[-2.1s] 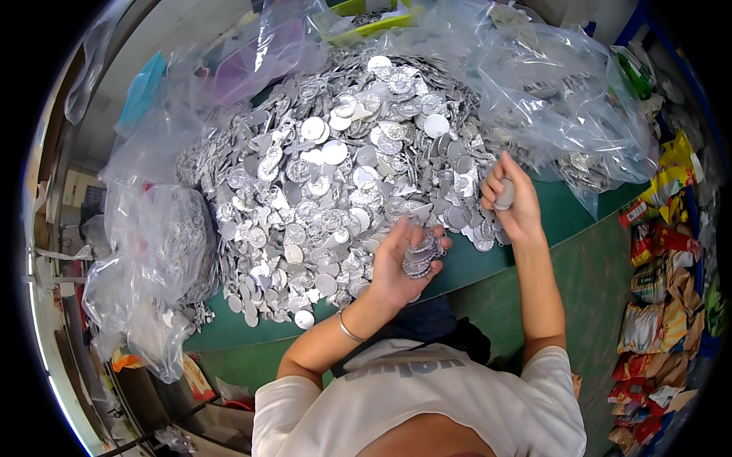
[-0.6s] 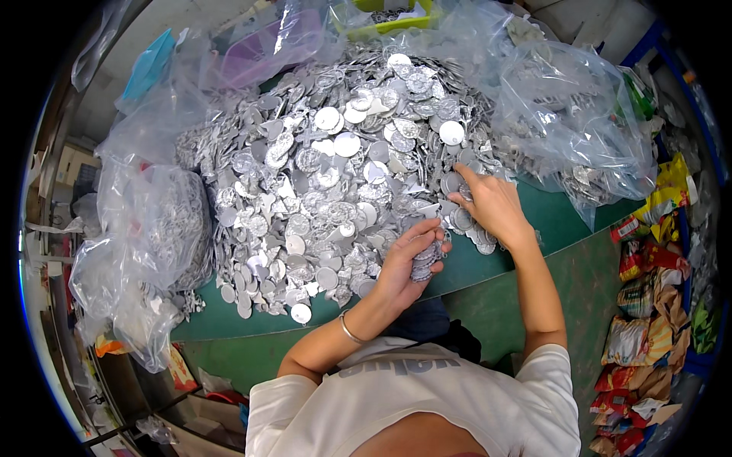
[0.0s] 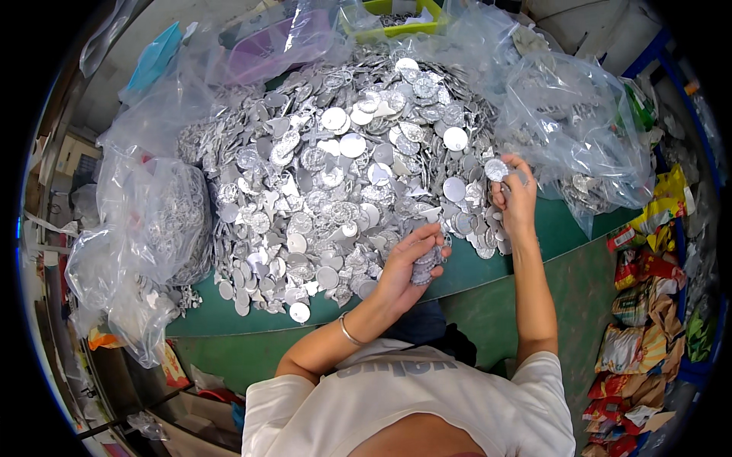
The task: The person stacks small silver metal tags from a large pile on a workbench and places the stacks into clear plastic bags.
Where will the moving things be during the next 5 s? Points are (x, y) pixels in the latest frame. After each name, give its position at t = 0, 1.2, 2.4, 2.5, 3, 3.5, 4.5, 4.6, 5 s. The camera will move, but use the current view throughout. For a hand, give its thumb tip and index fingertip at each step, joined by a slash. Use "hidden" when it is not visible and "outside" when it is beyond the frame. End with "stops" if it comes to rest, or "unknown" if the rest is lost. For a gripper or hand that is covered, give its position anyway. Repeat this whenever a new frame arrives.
stack of round silver tags: (426, 264) (424, 267) (425, 267) (419, 266) (417, 265) (415, 266) (416, 248) (418, 247) (409, 237)
handful of round silver tags: (500, 177) (488, 170) (453, 130) (454, 134) (467, 145) (445, 101) (457, 197) (449, 209) hidden
left hand: (432, 239)/(437, 226) (428, 243)/(433, 230) (429, 245)/(433, 233) (424, 241)/(428, 230) (422, 241)/(425, 229) (420, 243)/(424, 232) (405, 219)/(414, 208) (405, 220)/(416, 207) (390, 220)/(407, 206)
right hand: (504, 175)/(500, 156) (489, 147)/(473, 153) (437, 110)/(445, 120) (447, 116)/(454, 125) (463, 127)/(459, 113) (429, 101)/(442, 92) (468, 169)/(455, 178) (462, 184)/(454, 191) (414, 240)/(410, 235)

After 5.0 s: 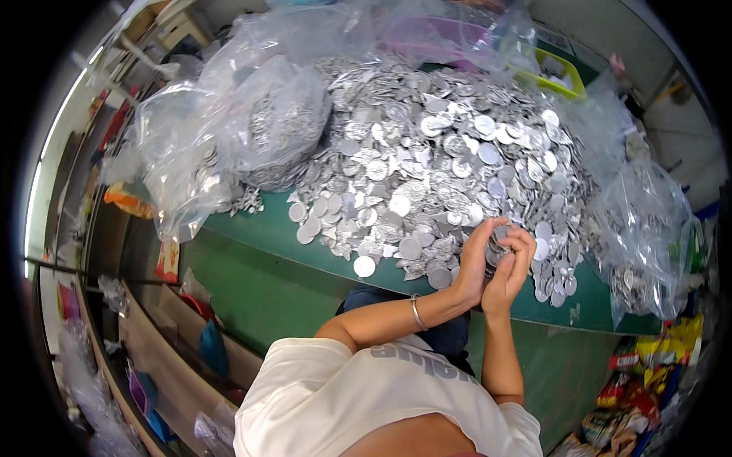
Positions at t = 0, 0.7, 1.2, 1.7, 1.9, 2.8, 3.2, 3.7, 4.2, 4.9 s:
stack of round silver tags: (499, 247) (459, 242) (334, 253) (183, 180) hidden hidden hidden hidden hidden hidden
left hand: (489, 226)/(504, 223) (455, 230)/(470, 228) (326, 230)/(340, 225) (170, 177)/(173, 173) (182, 158)/(186, 156) (240, 165)/(231, 153) (361, 167)/(362, 145) (366, 177)/(363, 160) (340, 179)/(341, 173) (354, 139)/(351, 139)
right hand: (507, 250)/(502, 245) (445, 242)/(453, 224) (326, 268)/(329, 233) (341, 270)/(338, 259) (332, 272)/(329, 261) (444, 239)/(442, 233) (249, 405)/(215, 380) (386, 189)/(386, 177) (414, 179)/(415, 172) (427, 135)/(439, 124)

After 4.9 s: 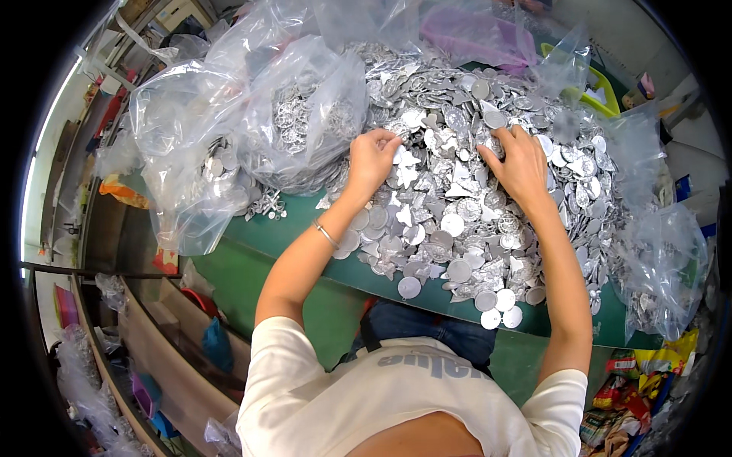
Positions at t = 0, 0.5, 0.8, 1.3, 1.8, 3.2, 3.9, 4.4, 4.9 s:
small silver metal piece: hidden (508, 184) (464, 190) (470, 193) (475, 195) (461, 194) hidden hidden hidden
left hand: (398, 141)/(394, 141) (409, 149)/(415, 155) (428, 165)/(437, 173) (448, 191)/(457, 185) (456, 189)/(461, 183) (435, 170)/(450, 193) (458, 199)/(468, 203) (412, 157)/(409, 140) (416, 139)/(412, 131)
right hand: (484, 149)/(498, 138) (508, 185)/(515, 177) (470, 194)/(461, 195) (490, 209)/(485, 195) (486, 208)/(482, 192) (474, 193)/(464, 207) (541, 20)/(535, 11) (465, 152)/(465, 139) (449, 186)/(448, 169)

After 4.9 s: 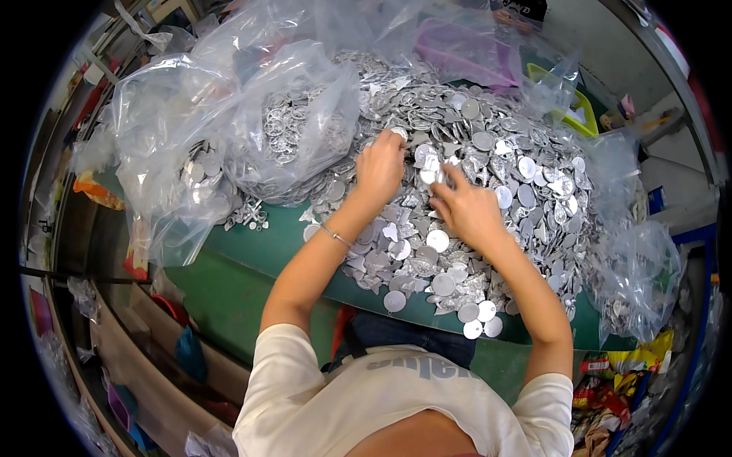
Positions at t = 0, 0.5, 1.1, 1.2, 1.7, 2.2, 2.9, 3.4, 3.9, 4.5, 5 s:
small stack of round silver tags: hidden hidden hidden hidden (413, 182) (402, 243) (395, 217) (389, 197) (384, 211) (371, 224) (376, 227)
stack of round silver tags: hidden hidden hidden hidden hidden (501, 223) (499, 204) (520, 222) (518, 237) (517, 228) hidden
left hand: (404, 154)/(401, 145) (400, 196)/(409, 186) (405, 126)/(404, 118) (403, 132)/(401, 125) (405, 179)/(406, 178) (416, 219)/(423, 217) (382, 190)/(381, 172) (386, 201)/(391, 202) (379, 215)/(382, 216) (370, 206)/(374, 195) (381, 208)/(388, 192)
right hand: (436, 202)/(436, 186) (473, 216)/(474, 201) (497, 148)/(504, 156) (507, 159)/(514, 167) (512, 216)/(513, 215) (495, 219)/(505, 214) (484, 208)/(509, 197) (527, 211)/(527, 219) (537, 223)/(515, 206) (506, 219)/(504, 215) (485, 211)/(499, 189)

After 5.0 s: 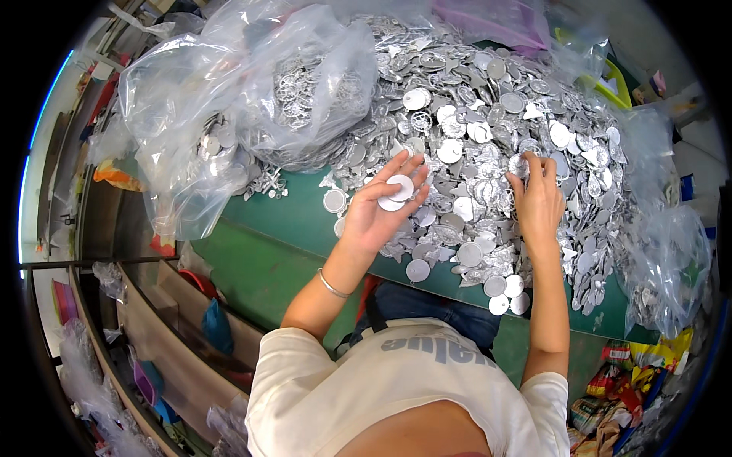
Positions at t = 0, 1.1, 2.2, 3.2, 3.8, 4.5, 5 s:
small stack of round silver tags: (396, 192) hidden hidden hidden hidden (501, 160) (470, 213)
stack of round silver tags: hidden (530, 220) (581, 182) (609, 204) (583, 180) (574, 247) (576, 249)
left hand: (399, 171)/(408, 155) (410, 202)/(422, 169) (412, 193)/(419, 223) (488, 184)/(491, 187) (515, 159)/(522, 138) (495, 165)/(501, 163) (485, 195)/(489, 197)
right hand: (513, 176)/(527, 153) (537, 190)/(518, 193) (569, 165)/(565, 155) (603, 185)/(604, 184) (588, 175)/(582, 172) (560, 243)/(566, 236) (569, 240)/(580, 237)

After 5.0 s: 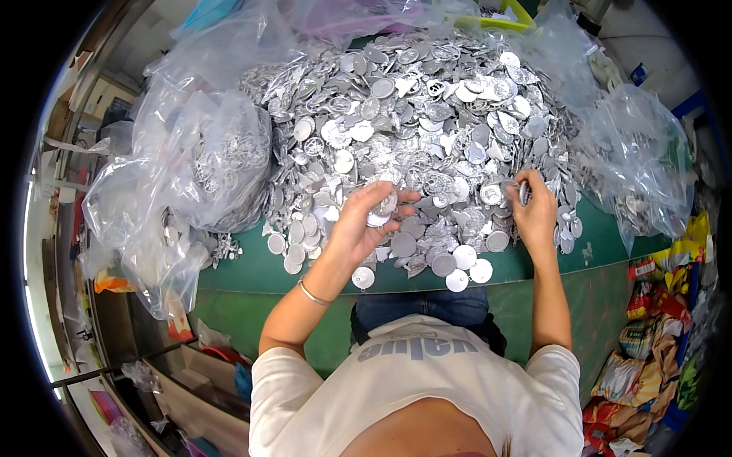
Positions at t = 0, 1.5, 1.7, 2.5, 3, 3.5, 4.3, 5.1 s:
small stack of round silver tags: (382, 208) (370, 252) (373, 253) (374, 261) (371, 261) (372, 261) (414, 243) hidden
stack of round silver tags: (523, 193) (529, 122) (516, 88) (519, 95) (519, 106) (503, 99) (453, 211) (443, 218)
left hand: (388, 185)/(397, 185) (371, 225)/(381, 230) (374, 226)/(385, 231) (374, 234)/(384, 239) (373, 234)/(383, 239) (374, 234)/(384, 239) (419, 221)/(430, 217) (393, 217)/(400, 202)
right hand: (511, 187)/(521, 180) (528, 99)/(518, 88) (494, 82)/(494, 72) (506, 89)/(503, 77) (515, 90)/(515, 81) (490, 101)/(507, 95) (441, 217)/(437, 190) (459, 196)/(446, 190)

